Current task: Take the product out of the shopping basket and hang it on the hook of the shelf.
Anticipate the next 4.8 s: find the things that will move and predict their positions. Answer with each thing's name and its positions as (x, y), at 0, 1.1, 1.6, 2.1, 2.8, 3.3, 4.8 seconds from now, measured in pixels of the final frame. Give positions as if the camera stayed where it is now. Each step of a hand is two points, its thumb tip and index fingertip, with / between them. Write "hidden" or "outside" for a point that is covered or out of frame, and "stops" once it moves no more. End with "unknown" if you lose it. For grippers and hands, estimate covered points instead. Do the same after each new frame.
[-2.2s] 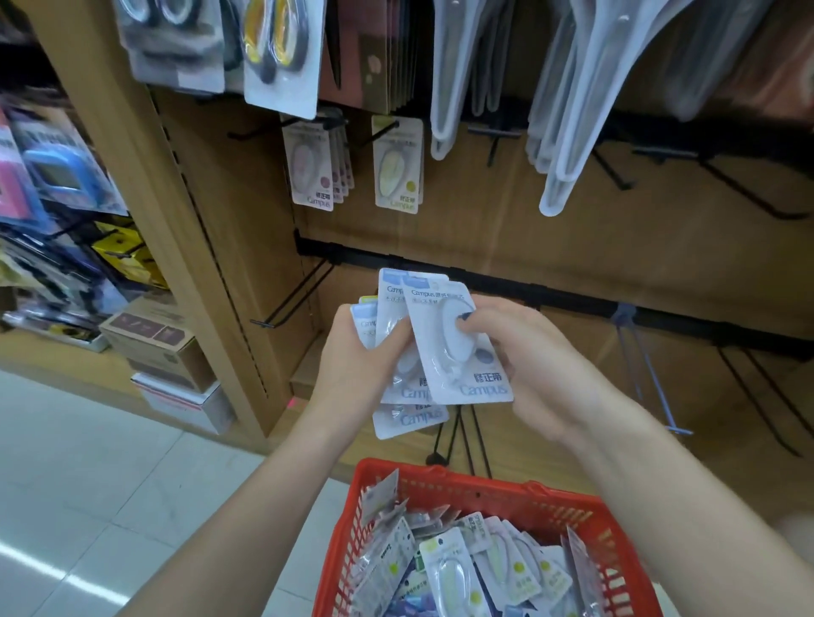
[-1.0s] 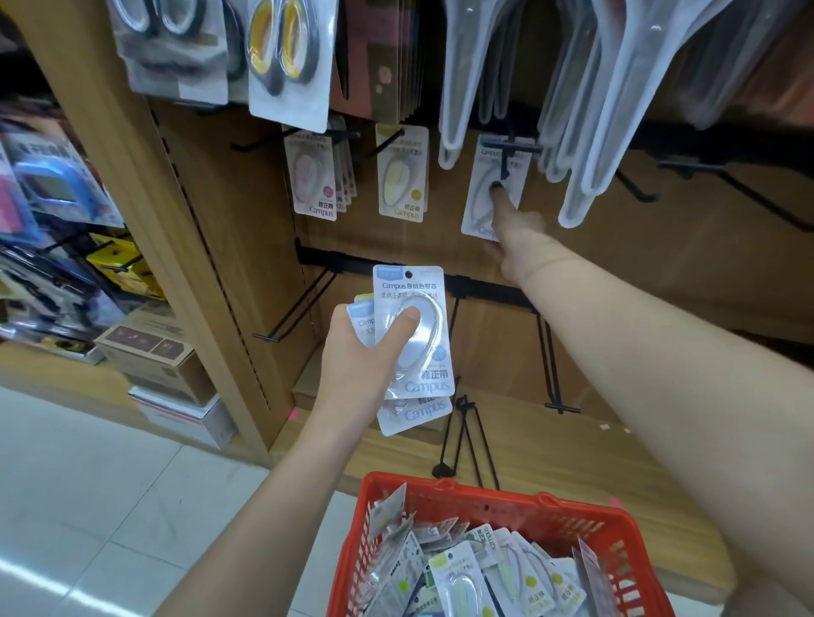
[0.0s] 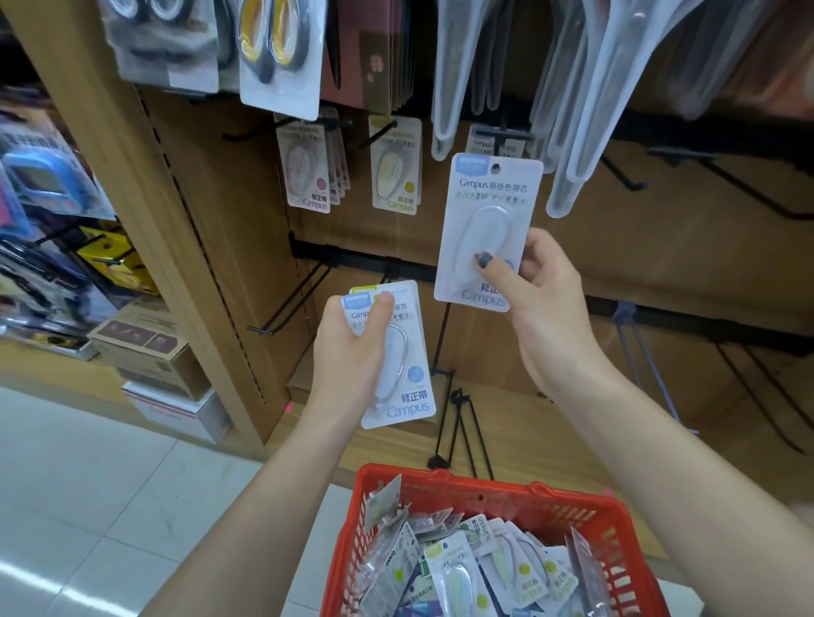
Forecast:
blue Campus correction tape pack: (487, 232) (512, 149) (512, 149) (512, 149) (512, 149) (512, 149) hidden
blue Campus correction tape pack: (394, 355) (391, 344) (430, 315) (472, 242) (484, 224) (488, 220) (495, 210)
yellow Campus correction tape pack: (362, 290) (375, 274) (378, 308) (346, 210) (351, 211) (367, 202) (406, 197)
left hand: (378, 291)/(374, 304) (378, 295)/(381, 293) (374, 316)/(369, 291) (341, 214)/(296, 171) (338, 203)/(308, 158) (355, 190)/(347, 153) (416, 308)/(396, 272)
right hand: (479, 259)/(487, 238) (421, 304)/(420, 319) (440, 327)/(455, 328) (484, 244)/(498, 244) (495, 227)/(513, 233) (495, 231)/(514, 232) (530, 370)/(548, 357)

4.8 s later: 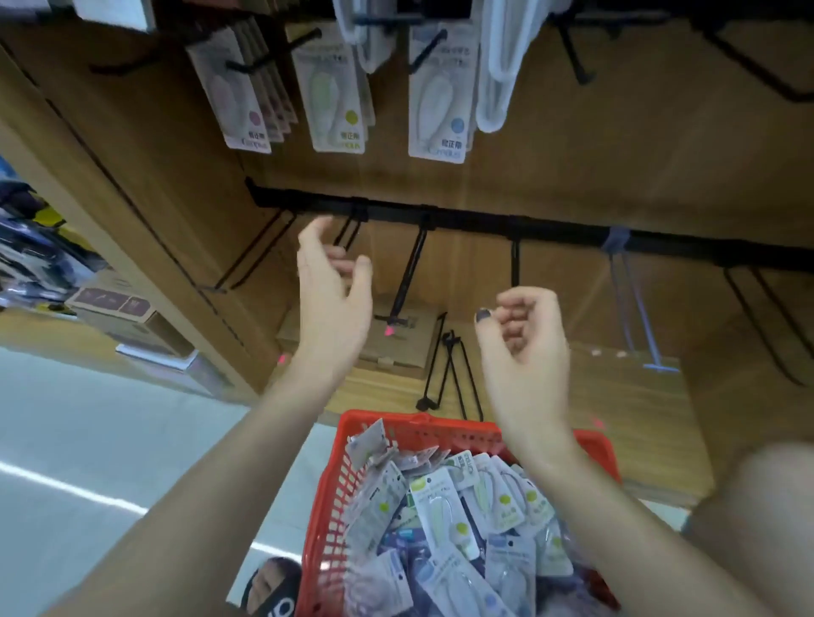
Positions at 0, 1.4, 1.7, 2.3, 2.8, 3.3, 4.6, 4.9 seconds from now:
blue Campus correction tape pack: (463, 588) (503, 568) (501, 586) (502, 505) (486, 520) (472, 526) (465, 371) (401, 177)
blue Campus correction tape pack: hidden (427, 558) (431, 562) (406, 539) (421, 536) (422, 535) (369, 351) (346, 293)
blue Campus correction tape pack: (511, 574) (511, 574) (511, 574) (465, 553) (452, 529) (443, 570) (318, 336) (272, 303)
yellow Campus correction tape pack: (443, 513) (443, 513) (443, 513) (433, 497) (438, 487) (454, 584) (404, 389) (380, 336)
left hand: (359, 256)/(332, 216) (411, 518)/(401, 523) (415, 515)/(417, 523) (392, 490)/(407, 497) (421, 521)/(390, 500) (439, 519)/(442, 507) (368, 341)/(351, 301) (334, 284)/(329, 263)
right hand: (480, 317)/(496, 303) (522, 570)/(511, 533) (517, 590)/(512, 559) (497, 511)/(500, 497) (479, 524)/(491, 514) (468, 534)/(471, 519) (470, 382)/(471, 344) (413, 208)/(420, 176)

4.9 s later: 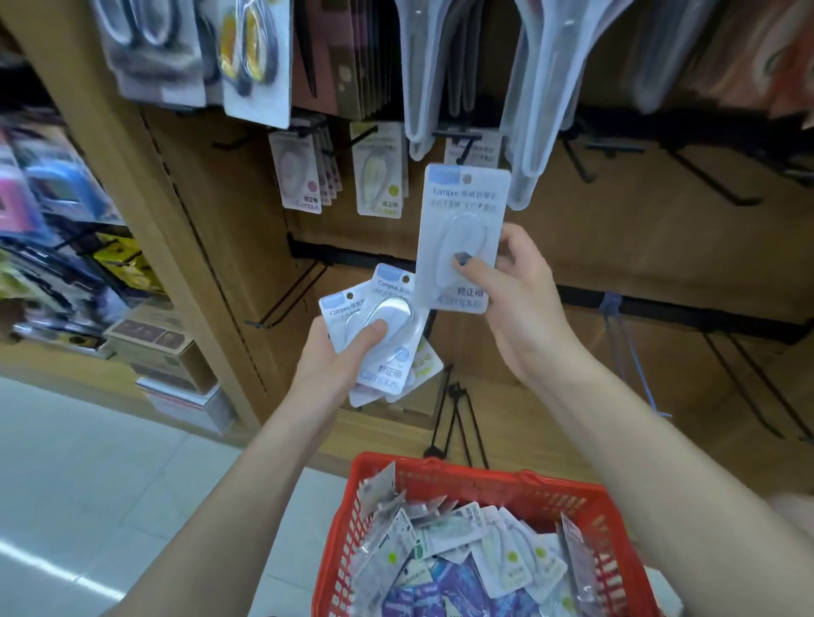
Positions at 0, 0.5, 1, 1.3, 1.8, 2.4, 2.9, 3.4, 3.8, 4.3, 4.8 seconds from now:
blue Campus correction tape pack: (462, 238) (453, 222) (466, 182) (461, 179) (461, 179) (461, 179) (461, 179) hidden hidden hidden hidden
blue Campus correction tape pack: (393, 328) (401, 318) (392, 302) (384, 297) (405, 297) (452, 220) (453, 203) (461, 184) stops
blue Campus correction tape pack: (350, 327) (359, 312) (346, 303) (337, 301) (360, 310) (362, 310) (366, 309) (366, 301) (373, 312) (400, 314) (446, 221)
yellow Campus correction tape pack: (417, 368) (425, 360) (415, 347) (407, 344) (404, 366) (402, 344) (365, 306) (326, 266) (336, 280) (350, 300) (317, 208)
left hand: (384, 320)/(374, 304) (399, 308)/(392, 292) (388, 298)/(379, 283) (382, 290)/(367, 276) (373, 285)/(373, 282) (362, 286)/(354, 284) (372, 285)/(352, 282) (386, 288)/(376, 278) (358, 282)/(376, 278) (360, 314)/(369, 304) (294, 206)/(303, 193)
right hand: (457, 262)/(464, 238) (457, 230)/(466, 227) (458, 191)/(474, 200) (435, 242)/(436, 273) (408, 308)/(419, 307) (456, 243)/(466, 228) (454, 215)/(463, 224) (424, 244)/(429, 274) (398, 317)/(399, 319) (408, 321)/(413, 309) (449, 229)/(457, 210)

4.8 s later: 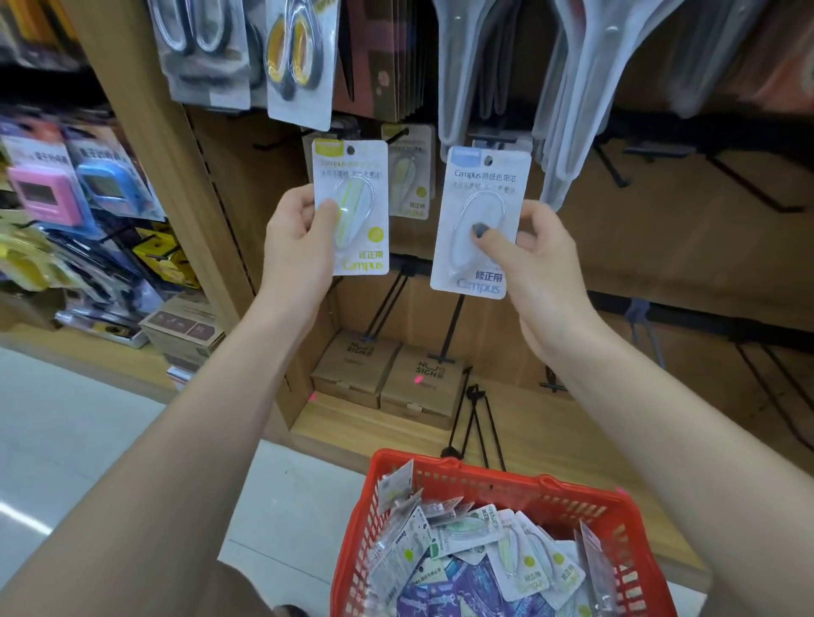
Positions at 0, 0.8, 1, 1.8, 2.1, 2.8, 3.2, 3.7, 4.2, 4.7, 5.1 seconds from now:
blue Campus correction tape pack: (480, 223) (485, 206) (490, 192) (484, 210) stops
yellow Campus correction tape pack: (352, 207) (388, 196) (395, 185) (404, 191) stops
purple Campus correction tape pack: (480, 589) (480, 589) (480, 589) (480, 589) (480, 589) (480, 589) (476, 596) (476, 597) (476, 609) outside outside
purple Campus correction tape pack: (441, 603) (441, 603) (441, 603) (441, 603) (441, 603) (441, 603) (441, 603) (441, 603) (441, 603) outside outside
purple Campus correction tape pack: (412, 604) (412, 604) (412, 604) (412, 604) (412, 604) (412, 604) (412, 604) (412, 604) (412, 604) outside outside
yellow Campus correction tape pack: (401, 555) (401, 555) (401, 555) (401, 555) (401, 555) (415, 545) (415, 548) (417, 539) (412, 557) (427, 574) (426, 572)
left hand: (328, 205)/(337, 193) (363, 198)/(370, 196) (373, 183)/(366, 172) (449, 408)/(452, 409) (419, 584)/(405, 541) (400, 580)/(405, 526) (397, 607)/(398, 545) (406, 586)/(391, 521) (416, 586)/(398, 616) outside/(389, 587) outside/(395, 585)
right hand: (480, 230)/(488, 212) (481, 208)/(487, 202) (481, 194)/(490, 200) (532, 464)/(535, 458) (518, 590)/(527, 572) outside/(490, 603) outside/(497, 587) outside/(496, 581) outside/(498, 615) outside outside/(461, 615)

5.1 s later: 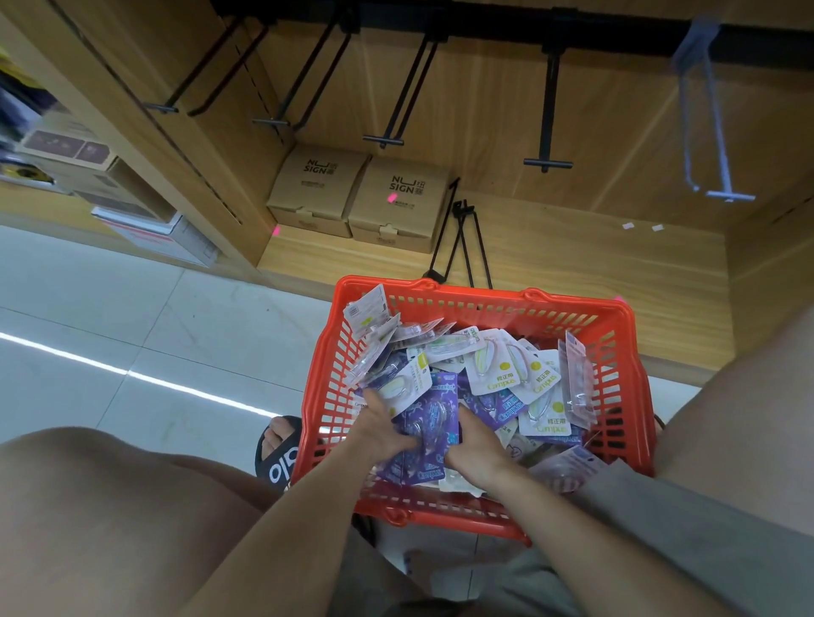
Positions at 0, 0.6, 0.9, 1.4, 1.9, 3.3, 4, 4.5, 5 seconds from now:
purple Campus correction tape pack: (439, 420) (441, 422) (463, 416) (481, 379) (398, 271) (274, 75) (221, 54) stops
purple Campus correction tape pack: (417, 455) (418, 459) (426, 464) (428, 411) (300, 291) (199, 236) (184, 184) (210, 165) (214, 152)
purple Campus correction tape pack: (398, 455) (401, 444) (408, 426) (405, 367) (275, 255) (178, 174) (155, 184) (145, 204) (155, 197)
left hand: (419, 445)/(376, 397) (424, 418)/(382, 399) (442, 393)/(387, 392) (409, 329)/(391, 330) (295, 204)/(300, 228) (181, 128)/(155, 150) (147, 132)/(133, 150) (129, 154)/(110, 172) (143, 150)/(116, 166)
right hand: (450, 448)/(436, 417) (429, 455)/(422, 440) (447, 443)/(434, 419) (459, 400)/(440, 379) (388, 305)/(379, 272) (264, 100)/(276, 111) (202, 177)/(189, 179) (234, 163)/(235, 164) (236, 147)/(241, 149)

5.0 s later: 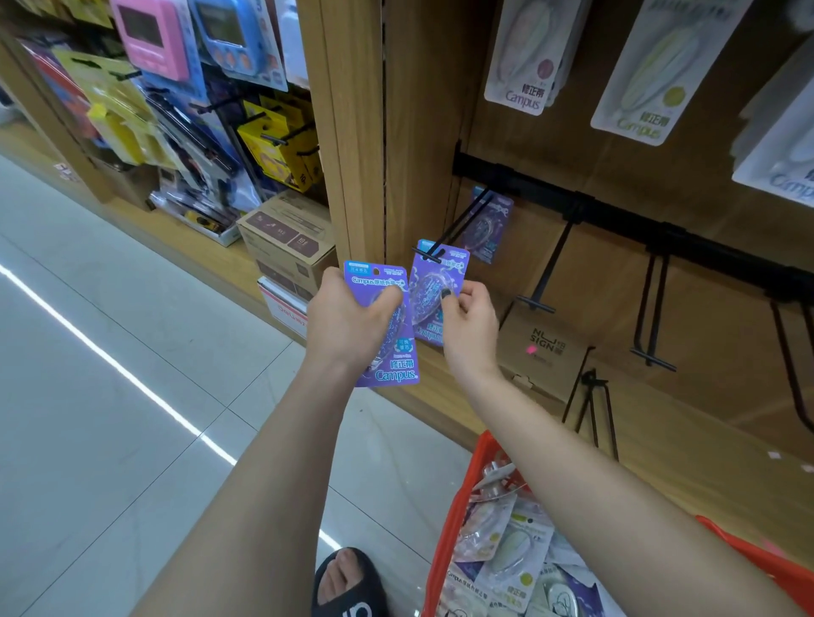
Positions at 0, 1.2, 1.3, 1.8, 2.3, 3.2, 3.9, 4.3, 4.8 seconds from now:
purple Campus correction tape pack: (436, 291) (487, 218) (487, 218) (487, 218) (487, 218) hidden hidden hidden hidden
purple Campus correction tape pack: (384, 324) (398, 311) (403, 314) (428, 302) (460, 256) (482, 228) stops
left hand: (393, 282)/(359, 286) (407, 270)/(377, 271) (406, 272)/(381, 271) (373, 220)/(326, 192) (368, 209)/(328, 187) (365, 241)/(334, 210) outside/(519, 606) outside outside/(450, 604)
right hand: (450, 289)/(450, 291) (420, 311)/(404, 312) (416, 323)/(407, 310) (434, 315)/(441, 306) (461, 271)/(467, 265) (484, 339)/(495, 331) outside outside outside

